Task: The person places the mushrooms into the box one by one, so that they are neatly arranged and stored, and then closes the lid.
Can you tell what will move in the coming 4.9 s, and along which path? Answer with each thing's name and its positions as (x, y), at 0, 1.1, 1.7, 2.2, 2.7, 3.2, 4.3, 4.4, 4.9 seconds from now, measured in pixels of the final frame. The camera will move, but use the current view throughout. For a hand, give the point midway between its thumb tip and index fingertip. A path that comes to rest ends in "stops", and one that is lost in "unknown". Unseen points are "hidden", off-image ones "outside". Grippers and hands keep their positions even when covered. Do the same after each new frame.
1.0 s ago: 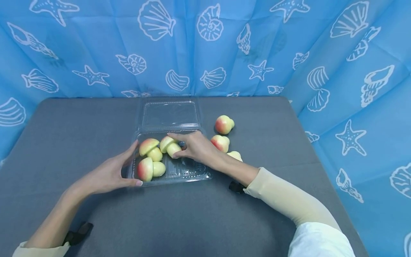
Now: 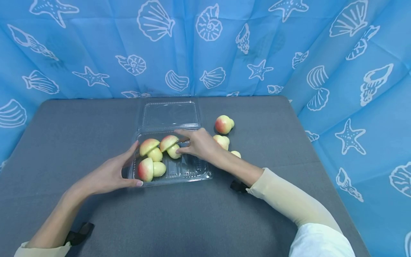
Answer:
yellow and red toy mushroom: (235, 156) (235, 156) (235, 156) (235, 156) (235, 156) (231, 162) (232, 156) (231, 155) (220, 154)
right hand: (178, 142) (208, 138) (223, 141) (235, 146) (239, 154) (238, 158) (239, 154) (238, 153) (227, 152)

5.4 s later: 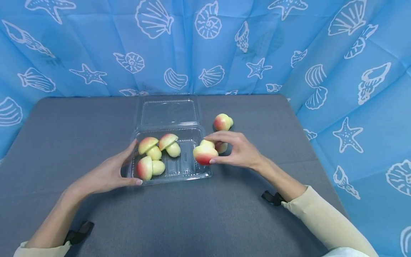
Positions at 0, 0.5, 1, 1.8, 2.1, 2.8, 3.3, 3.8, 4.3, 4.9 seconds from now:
yellow and red toy mushroom: (205, 153) (193, 156) (184, 159) (175, 165) (175, 164) (182, 161) stops
right hand: (212, 152) (199, 155) (189, 158) (182, 164) (183, 164) (191, 155) (203, 147) (216, 143) (222, 142) (223, 143)

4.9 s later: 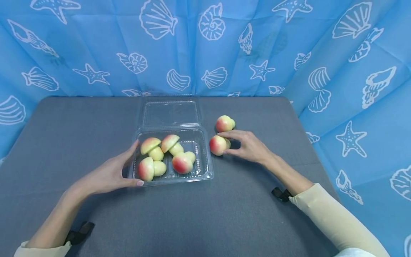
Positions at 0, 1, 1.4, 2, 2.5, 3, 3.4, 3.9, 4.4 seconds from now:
yellow and red toy mushroom: (219, 145) (216, 145) (219, 143) (220, 139) (218, 135) (214, 133) (207, 131) (199, 134) (193, 138)
right hand: (225, 145) (223, 145) (227, 144) (228, 139) (226, 136) (223, 133) (216, 132) (207, 135) (201, 138)

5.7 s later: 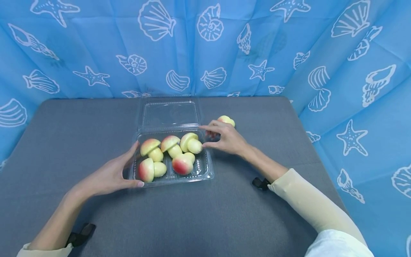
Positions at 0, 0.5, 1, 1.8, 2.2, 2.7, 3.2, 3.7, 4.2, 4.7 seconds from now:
yellow and red toy mushroom: (226, 122) (226, 122) (226, 122) (223, 124) (222, 126) (222, 125) (223, 125) (222, 127) (215, 134) (206, 140)
right hand: (205, 138) (214, 131) (225, 124) (231, 125) (231, 127) (230, 126) (232, 125) (230, 127) (224, 134) (214, 141)

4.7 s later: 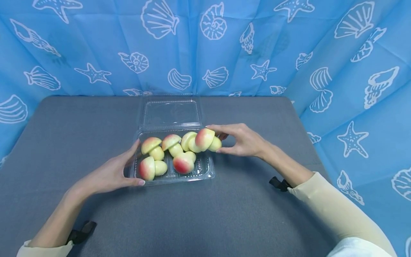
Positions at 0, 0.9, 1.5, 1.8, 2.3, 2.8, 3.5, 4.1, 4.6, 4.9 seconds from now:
yellow and red toy mushroom: (208, 140) (195, 153) (195, 156) stops
right hand: (216, 141) (204, 154) (206, 157) (209, 156) (211, 144) (212, 131) (210, 117) (207, 113) (210, 109) (213, 107)

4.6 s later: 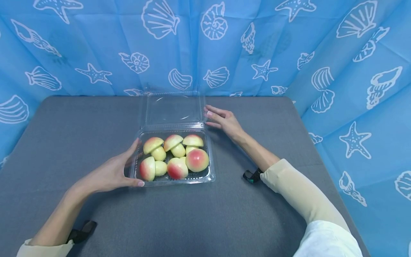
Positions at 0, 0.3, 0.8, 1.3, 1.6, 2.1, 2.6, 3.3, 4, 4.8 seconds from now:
clear plastic hinged box: (173, 141) (173, 136) (173, 133) (174, 134) (174, 138) (174, 144) (174, 148) (174, 150) stops
right hand: (211, 110) (214, 107) (217, 105) (219, 107) (220, 111) (223, 119) (221, 129) (221, 135) (219, 149) (216, 162)

